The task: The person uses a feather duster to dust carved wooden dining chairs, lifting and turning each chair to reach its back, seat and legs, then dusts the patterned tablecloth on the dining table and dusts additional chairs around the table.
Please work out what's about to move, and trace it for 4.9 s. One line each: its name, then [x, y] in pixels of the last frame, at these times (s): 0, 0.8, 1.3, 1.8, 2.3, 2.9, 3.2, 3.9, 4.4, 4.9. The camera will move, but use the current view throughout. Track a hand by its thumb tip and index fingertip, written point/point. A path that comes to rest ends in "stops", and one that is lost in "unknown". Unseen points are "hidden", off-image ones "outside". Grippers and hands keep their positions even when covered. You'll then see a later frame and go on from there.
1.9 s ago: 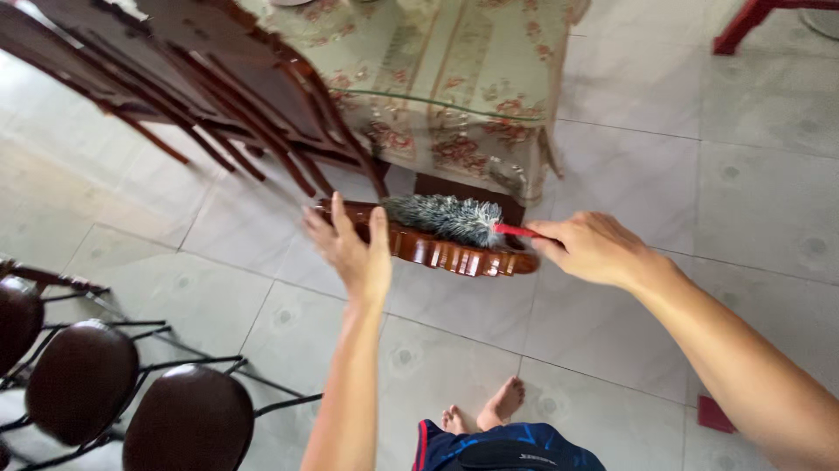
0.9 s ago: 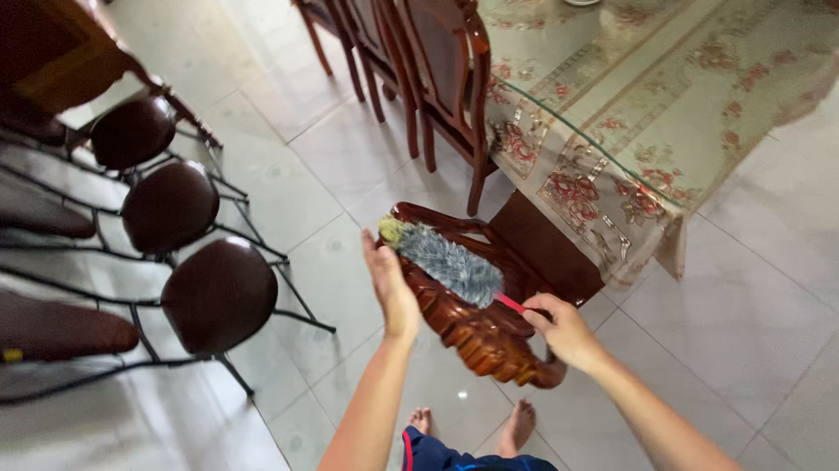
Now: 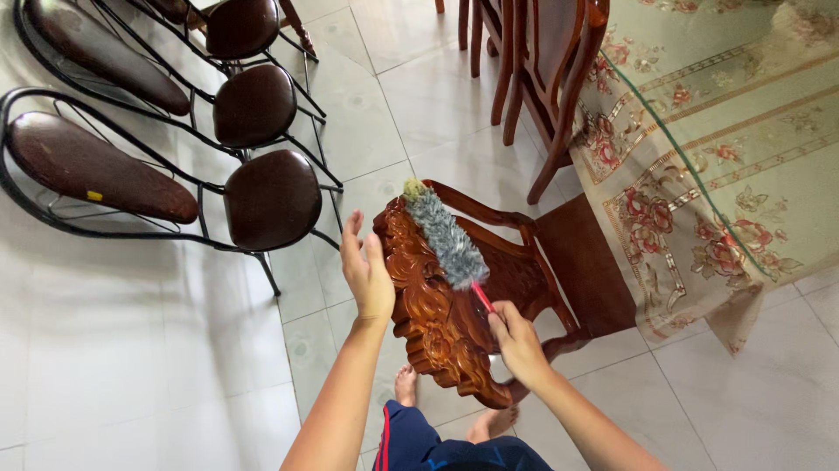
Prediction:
gray feather duster with red handle: [451, 249] [477, 239] [493, 237] [497, 229] [462, 235] [476, 237] [453, 185] [407, 168] [451, 181] [459, 294]
carved wooden dining chair: [492, 281] [510, 292] [512, 290] [516, 283] [511, 275] [498, 287] [487, 280] [473, 270] [497, 256] [503, 250]
left hand: [371, 236]/[355, 213] [372, 166]/[405, 179] [416, 155]/[429, 162] [426, 144]/[427, 153] [398, 148]/[391, 157] [373, 164]/[372, 191] [388, 189]/[370, 206] [367, 187]/[326, 206] [394, 170]/[372, 215] [348, 231]/[368, 240]
right hand: [491, 319]/[489, 317] [518, 311]/[514, 310] [524, 310]/[529, 315] [526, 291]/[533, 302] [515, 279]/[523, 286] [520, 284]/[531, 289] [506, 212]/[516, 214] [450, 156]/[451, 155] [512, 199]/[509, 208] [507, 268]/[494, 265]

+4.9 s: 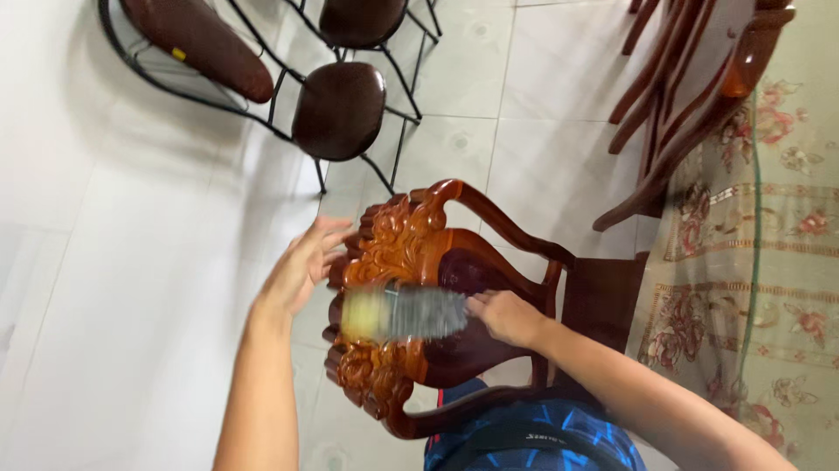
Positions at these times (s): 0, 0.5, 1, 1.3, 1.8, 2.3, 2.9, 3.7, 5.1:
gray feather duster with red handle: [422, 313] [431, 224] [397, 331] [416, 319] [434, 358] [434, 383] [448, 378] [434, 358] [438, 381]
carved wooden dining chair: [469, 307] [451, 312] [449, 310] [457, 315] [462, 344] [457, 354] [459, 345] [468, 319] [451, 299]
left hand: [316, 220]/[350, 227] [313, 326]/[341, 316] [339, 376]/[351, 350] [338, 392]/[369, 357] [339, 429]/[375, 373] [341, 428]/[376, 371] [350, 423]/[380, 372] [327, 433]/[383, 382] [384, 404]/[374, 384]
right hand: [483, 314]/[471, 304] [474, 286]/[473, 281] [458, 345]/[446, 337] [452, 386]/[453, 375] [462, 439]/[468, 431] [477, 455]/[484, 447] [493, 424]/[490, 412] [508, 386]/[490, 366] [505, 377]/[500, 364]

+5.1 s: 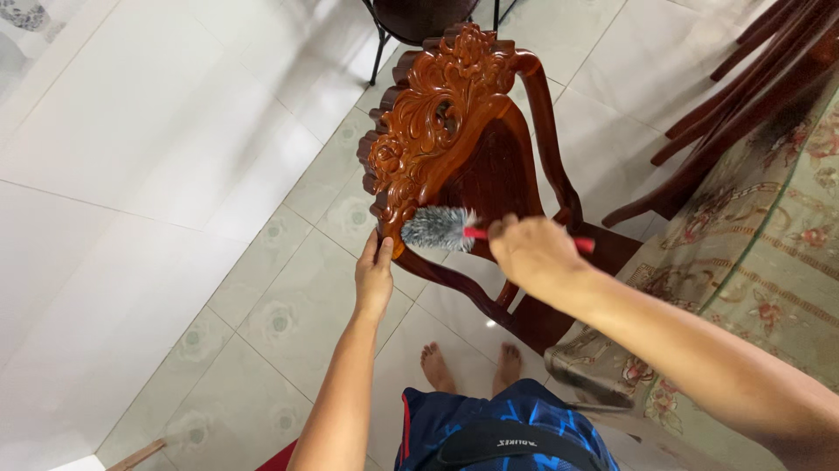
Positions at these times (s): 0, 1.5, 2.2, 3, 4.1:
gray feather duster with red handle: [450, 229] [454, 291] [451, 305] [445, 261] [480, 264]
carved wooden dining chair: [485, 177] [488, 208] [493, 214] [484, 206] [501, 187]
left hand: [387, 238]/[381, 226] [418, 276]/[401, 248] [393, 261]/[405, 260] [404, 233]/[391, 210] [404, 223]/[389, 203]
right hand: [511, 245]/[511, 236] [477, 358]/[471, 346] [472, 391]/[467, 368] [483, 297]/[487, 314] [552, 300]/[559, 320]

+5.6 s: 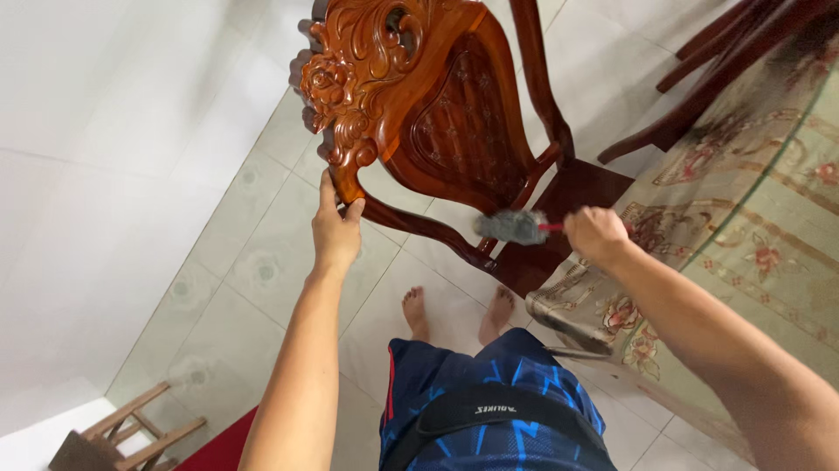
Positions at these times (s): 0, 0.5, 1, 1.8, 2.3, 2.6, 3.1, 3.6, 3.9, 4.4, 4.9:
gray feather duster with red handle: [519, 228] [504, 249] [506, 258] [428, 230] [537, 292] [460, 240] [507, 234] [499, 261] [439, 295] [418, 281] [466, 288]
carved wooden dining chair: [463, 126] [461, 130] [464, 128] [475, 127] [470, 152] [470, 182] [543, 192] [519, 181] [485, 168] [467, 175] [478, 178]
left hand: [360, 202]/[326, 166] [357, 208]/[321, 173] [361, 211]/[328, 176] [369, 214]/[347, 181] [371, 219]/[342, 154] [377, 265]/[325, 143] [453, 284]/[463, 230] [461, 252]/[473, 226] [434, 230]/[455, 210] [422, 221]/[447, 202] [402, 194]/[424, 185]
right hand: [571, 228]/[578, 228] [546, 275]/[539, 272] [563, 295]/[552, 281] [507, 291]/[504, 290] [555, 370]/[552, 379] [426, 354]/[415, 357] [477, 312]/[456, 326] [429, 328]/[412, 332] [368, 311]/[340, 306] [363, 277]/[329, 265] [411, 304]/[383, 307]

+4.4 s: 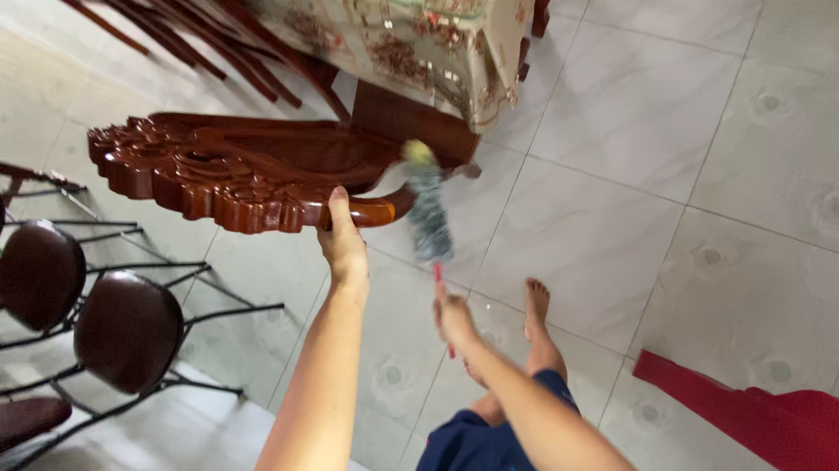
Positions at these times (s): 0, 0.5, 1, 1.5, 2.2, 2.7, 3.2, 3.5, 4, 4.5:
gray feather duster with red handle: [430, 220] [442, 189] [365, 214] [256, 150] [146, 148] [101, 118] [88, 118] [86, 161] [114, 144] [227, 138]
carved wooden dining chair: [295, 164] [301, 160] [290, 157] [280, 159] [283, 173] [256, 159] [270, 166] [263, 161] [257, 162] [275, 172]
left hand: [336, 190]/[334, 190] [319, 214]/[324, 214] [311, 238]/[309, 236] [31, 239]/[123, 208] [163, 177]/[128, 207] [108, 183]/[91, 224] [71, 229]/[85, 251] [58, 214]/[54, 244] [106, 188]/[105, 219] [183, 177]/[174, 208]
right hand: [439, 275]/[437, 314] [469, 235]/[483, 265] [445, 222]/[456, 231] [326, 172]/[337, 184] [204, 107]/[220, 114] [119, 35]/[114, 51] [108, 40]/[114, 52] [113, 113]/[130, 111] [139, 69]/[151, 77] [250, 102]/[266, 103]

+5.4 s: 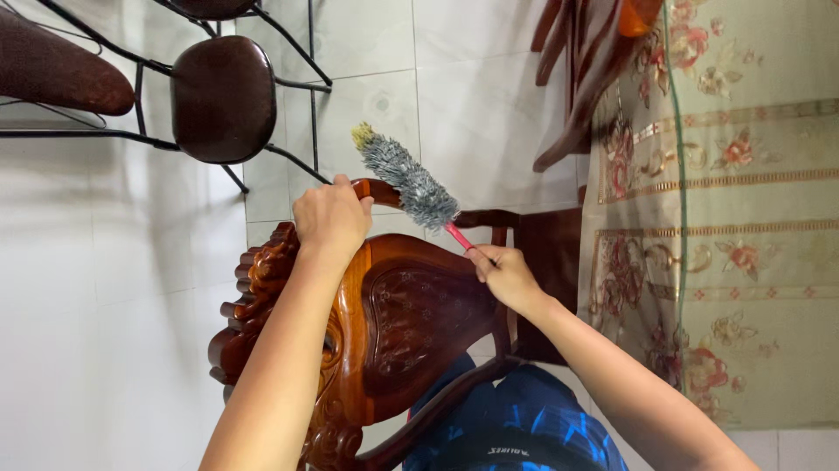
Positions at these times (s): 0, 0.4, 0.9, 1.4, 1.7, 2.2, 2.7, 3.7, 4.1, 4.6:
gray feather duster with red handle: [417, 188] [543, 230] [490, 230] [464, 219] [387, 211] [402, 221] [473, 254] [402, 209] [515, 229] [509, 247]
carved wooden dining chair: [417, 321] [419, 321] [419, 321] [419, 319] [418, 321] [421, 326] [418, 327] [416, 325] [417, 328] [417, 341]
left hand: [370, 200]/[340, 195] [371, 199]/[334, 179] [373, 187]/[345, 185] [346, 184]/[329, 179] [349, 186]/[337, 181] [358, 188]/[340, 184] [354, 202]/[332, 189] [356, 203]/[342, 198] [369, 210]/[344, 197] [445, 242]/[430, 228]
right hand: [480, 258]/[472, 260] [590, 239]/[599, 238] [534, 221]/[538, 227] [509, 200]/[532, 196] [476, 219]/[488, 222] [496, 231]/[508, 238] [516, 262]/[528, 262] [495, 207]/[488, 206] [565, 201]/[569, 202] [554, 251]/[559, 247]

